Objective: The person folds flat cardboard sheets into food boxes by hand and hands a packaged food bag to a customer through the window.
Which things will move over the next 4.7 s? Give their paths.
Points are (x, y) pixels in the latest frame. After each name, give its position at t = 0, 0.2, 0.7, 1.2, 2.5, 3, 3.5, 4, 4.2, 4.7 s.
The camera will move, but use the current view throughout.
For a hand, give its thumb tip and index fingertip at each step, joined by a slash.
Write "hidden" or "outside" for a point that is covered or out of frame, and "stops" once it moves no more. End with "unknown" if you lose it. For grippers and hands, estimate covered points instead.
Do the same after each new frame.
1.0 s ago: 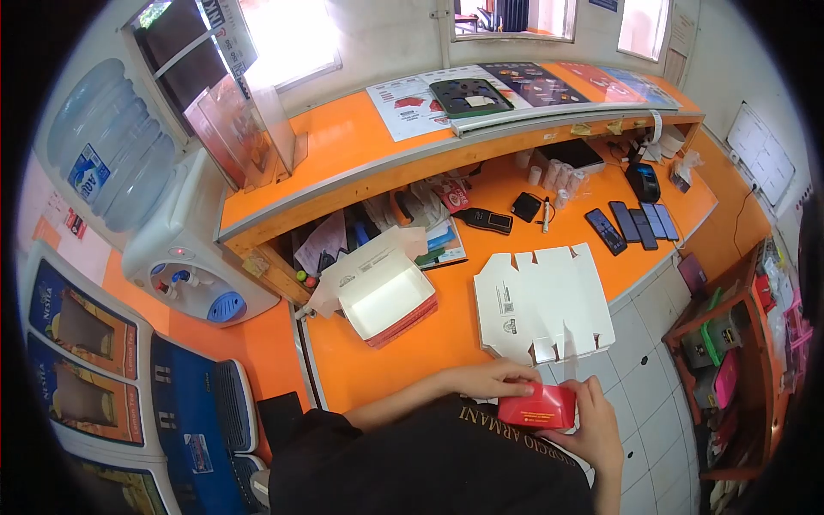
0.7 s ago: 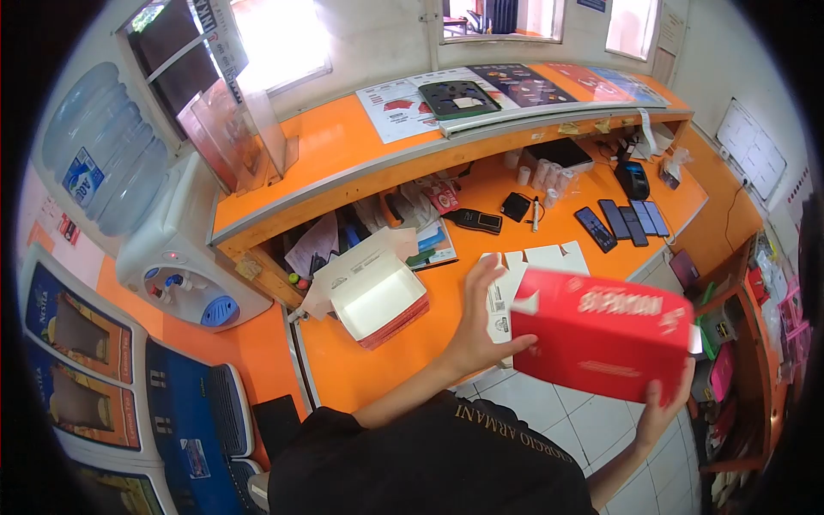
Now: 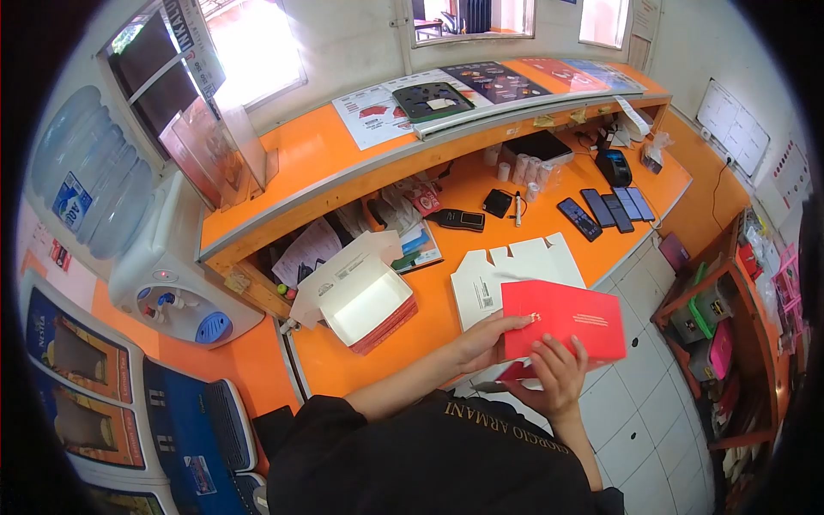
red and white cardboard food box: (561, 328) (516, 321) (514, 310) (523, 295) (523, 312) (553, 316) (439, 318) (378, 307) (381, 329) (383, 320)
left hand: (528, 310)/(538, 306) (534, 304)/(541, 296) (542, 319)/(553, 305) (546, 333)/(559, 314) (497, 357)/(504, 351) (533, 365)/(528, 279) (404, 370)/(377, 311) (289, 324)/(316, 286) (306, 309)/(325, 302) (320, 310)/(331, 304)
right hand: (508, 373)/(531, 352) (543, 348)/(573, 322) (545, 344)/(560, 330) (553, 329)/(559, 323) (524, 361)/(527, 355) (520, 349)/(539, 341) (492, 363)/(514, 273) (456, 293)/(444, 247) (439, 259)/(413, 258) (421, 261)/(408, 274)

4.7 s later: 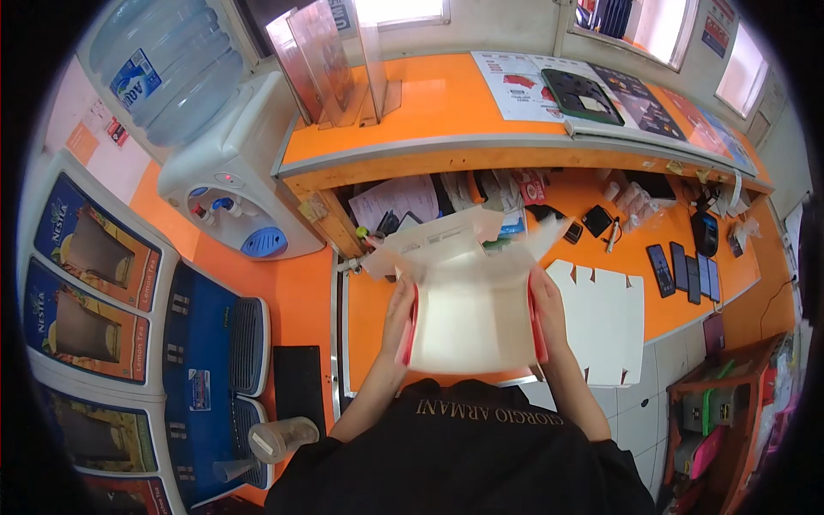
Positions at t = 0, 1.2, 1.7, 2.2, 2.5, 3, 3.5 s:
red and white cardboard food box: (471, 313) (430, 264) (428, 267) (430, 267) (428, 266) (431, 264) (441, 271)
left hand: (406, 277)/(420, 274) (398, 292)/(383, 257) (386, 289)/(377, 254) (387, 286)/(379, 255) (388, 287)/(382, 256) (387, 285)/(381, 254) (397, 285)/(393, 257)
right hand: (535, 267)/(515, 274) (470, 254)/(469, 221) (474, 268)/(467, 237) (481, 260)/(469, 238) (477, 260)/(462, 242) (470, 249)/(468, 242) (486, 243)/(486, 242)

